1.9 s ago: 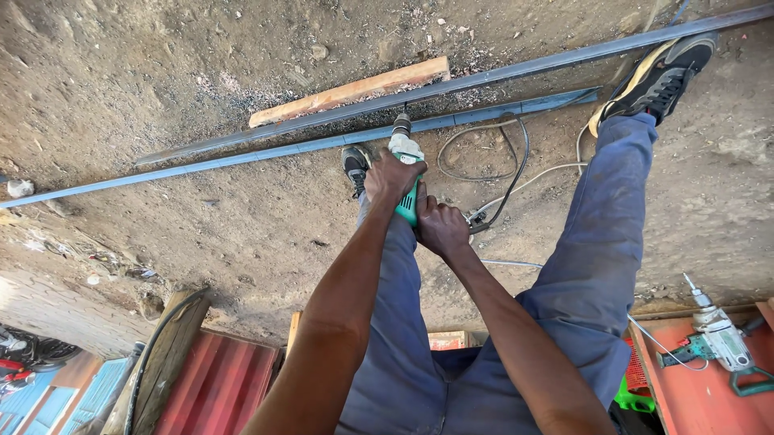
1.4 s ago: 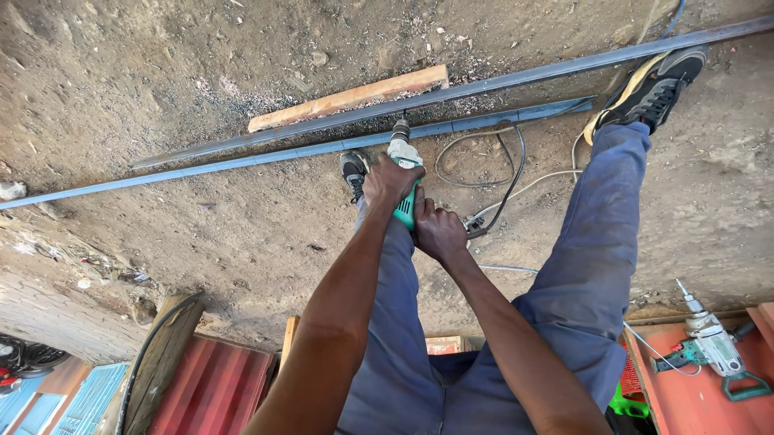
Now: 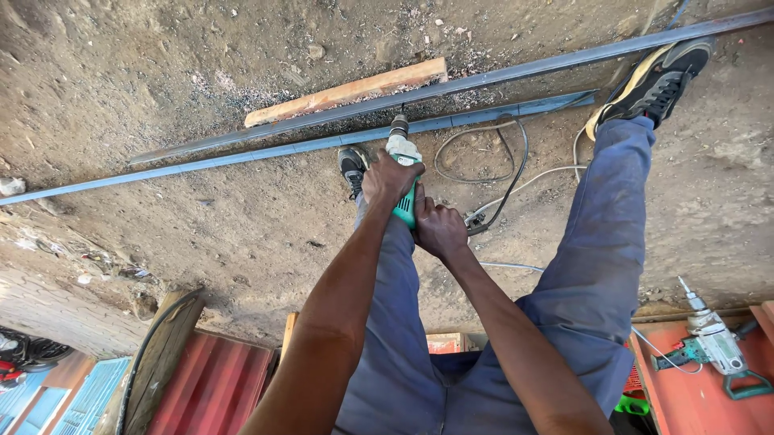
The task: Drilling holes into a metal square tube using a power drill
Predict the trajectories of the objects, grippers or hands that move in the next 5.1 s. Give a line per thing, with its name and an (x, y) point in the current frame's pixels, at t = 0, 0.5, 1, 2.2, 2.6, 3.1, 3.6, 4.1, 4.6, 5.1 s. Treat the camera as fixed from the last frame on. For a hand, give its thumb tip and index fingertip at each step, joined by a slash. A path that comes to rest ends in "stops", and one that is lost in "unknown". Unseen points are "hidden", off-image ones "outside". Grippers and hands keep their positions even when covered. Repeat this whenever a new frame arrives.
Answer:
green and white corded power drill: (404, 172) (404, 172) (406, 172) (404, 172) (404, 171) (401, 171) (404, 171) (396, 184) (370, 193) (370, 186)
left hand: (427, 168)/(389, 159) (429, 168)/(390, 160) (430, 168)/(391, 161) (428, 168)/(389, 160) (428, 166)/(387, 159) (427, 166)/(386, 160) (425, 169)/(390, 160) (415, 183)/(377, 171) (390, 186)/(355, 179) (382, 178)/(353, 169)
right hand: (416, 226)/(420, 183) (417, 227)/(421, 184) (418, 226)/(422, 183) (420, 222)/(422, 181) (419, 222)/(421, 183) (419, 221)/(419, 182) (424, 217)/(422, 181) (406, 233)/(413, 192) (389, 237)/(386, 197) (384, 231)/(382, 193)

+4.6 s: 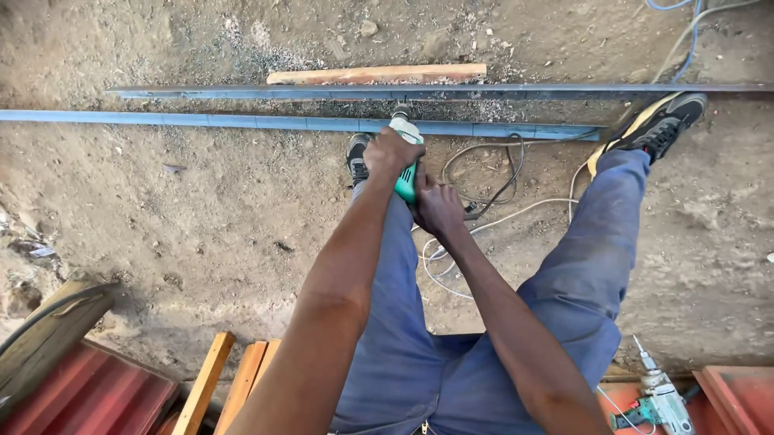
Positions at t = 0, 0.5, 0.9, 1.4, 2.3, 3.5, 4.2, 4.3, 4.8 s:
green and white corded power drill: (405, 156) (400, 155) (402, 153) (404, 150) (409, 139) (408, 137) (402, 146) stops
left hand: (431, 150)/(389, 142) (415, 148)/(382, 138) (419, 147)/(385, 139) (425, 145)/(389, 136) (432, 139)/(392, 127) (431, 133)/(395, 125) (426, 147)/(386, 134) (425, 146)/(383, 138) (426, 152)/(384, 141)
right hand: (412, 208)/(421, 164) (405, 204)/(414, 161) (407, 202)/(417, 160) (413, 198)/(419, 164) (418, 184)/(422, 155) (411, 199)/(423, 155) (397, 205)/(414, 163) stops

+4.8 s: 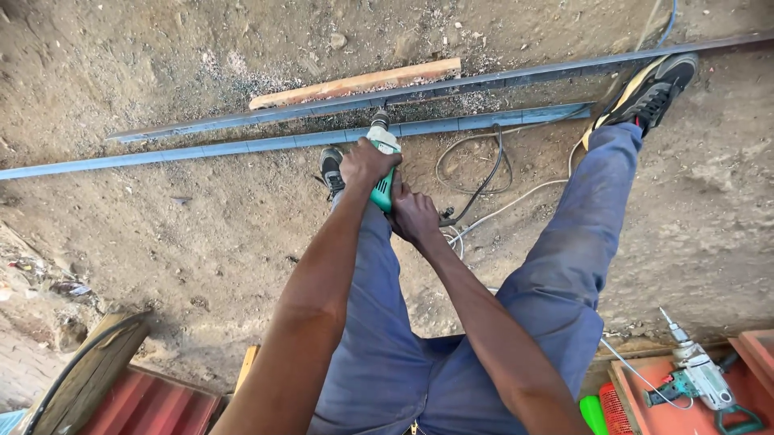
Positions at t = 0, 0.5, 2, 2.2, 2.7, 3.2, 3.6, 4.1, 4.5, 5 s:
left hand: (407, 158)/(366, 152) (408, 155)/(367, 150) (407, 150)/(371, 144) (408, 150)/(374, 144) (408, 145)/(376, 145) stops
right hand: (389, 217)/(398, 174) (392, 216)/(399, 177) (394, 212)/(402, 169) stops

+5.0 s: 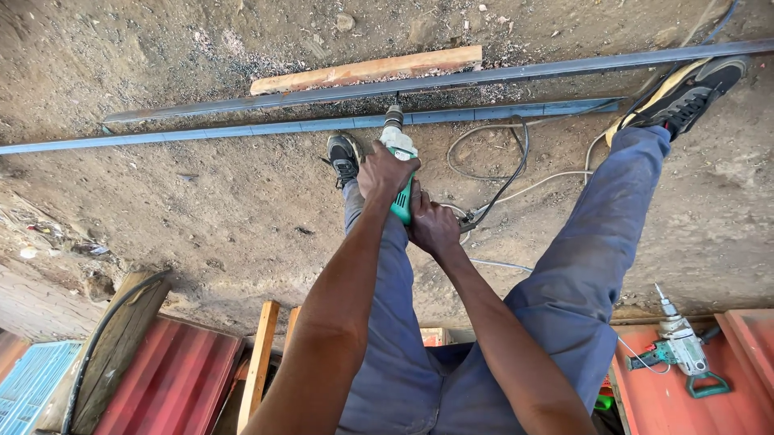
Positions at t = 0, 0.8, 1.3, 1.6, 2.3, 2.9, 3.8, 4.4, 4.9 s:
green and white corded power drill: (399, 163) (397, 165) (400, 164) (399, 164) (400, 163) (399, 163) (397, 162) (396, 164) (381, 202)
left hand: (422, 162)/(384, 155) (418, 163)/(383, 156) (420, 162)/(384, 155) (418, 163)/(384, 155) (423, 162)/(385, 154) (421, 163)/(385, 155) (420, 160)/(382, 151) (419, 155)/(387, 146) (401, 194)/(363, 187)
right hand: (409, 224)/(417, 181) (410, 223)/(416, 181) (412, 224)/(417, 181) (409, 224)/(417, 182) (411, 223)/(418, 180) (411, 224)/(416, 179) (411, 220)/(415, 178) (408, 221)/(412, 179) (396, 254)/(401, 212)

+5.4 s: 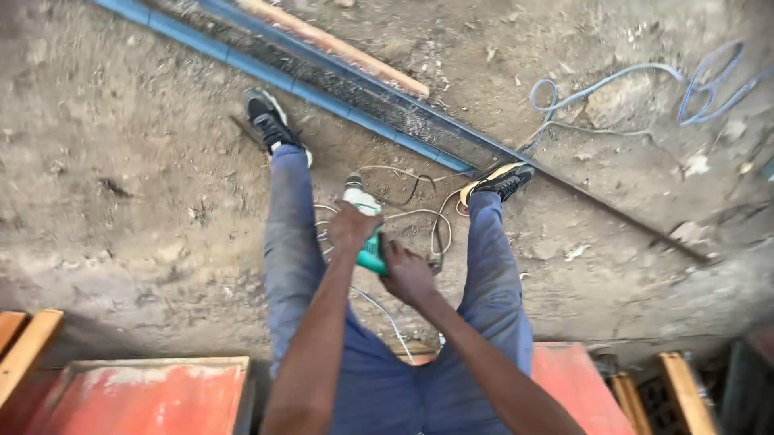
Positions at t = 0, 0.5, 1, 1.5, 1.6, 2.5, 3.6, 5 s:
green and white corded power drill: (364, 225) (319, 213) (326, 191) (352, 157) (359, 144) (358, 111) (363, 104) (358, 103)
left hand: (385, 214)/(340, 204) (335, 201)/(299, 183) (339, 179)/(303, 165) (360, 150)/(329, 134) (364, 136)/(339, 126) (370, 111)/(348, 97) (376, 103)/(352, 92) (364, 101)/(344, 91)
right hand: (383, 276)/(384, 234) (324, 267)/(335, 226) (343, 250)/(347, 213) (350, 207)/(369, 169) (354, 188)/(377, 157) (358, 162)/(379, 131) (360, 155)/(381, 121) (346, 153)/(375, 115)

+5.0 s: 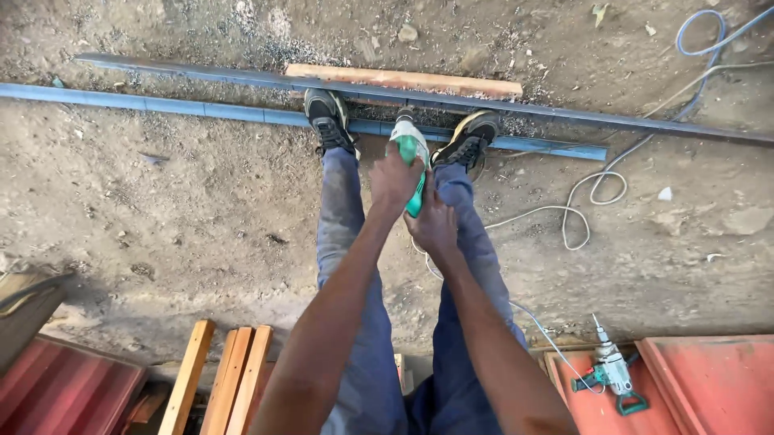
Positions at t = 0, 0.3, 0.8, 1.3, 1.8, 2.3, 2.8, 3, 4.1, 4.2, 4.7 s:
left hand: (416, 159)/(395, 149) (424, 169)/(422, 156) (414, 172)/(416, 170) (415, 170)/(419, 169) (412, 170)/(419, 166) (415, 168)/(419, 163) (417, 167)/(421, 161) (413, 166)/(419, 159) (411, 171)/(420, 168) stops
right hand: (407, 213)/(429, 169) (405, 217)/(422, 181) (425, 210)/(423, 178) (429, 209)/(426, 172) (421, 217)/(426, 168) (427, 215)/(426, 167) stops

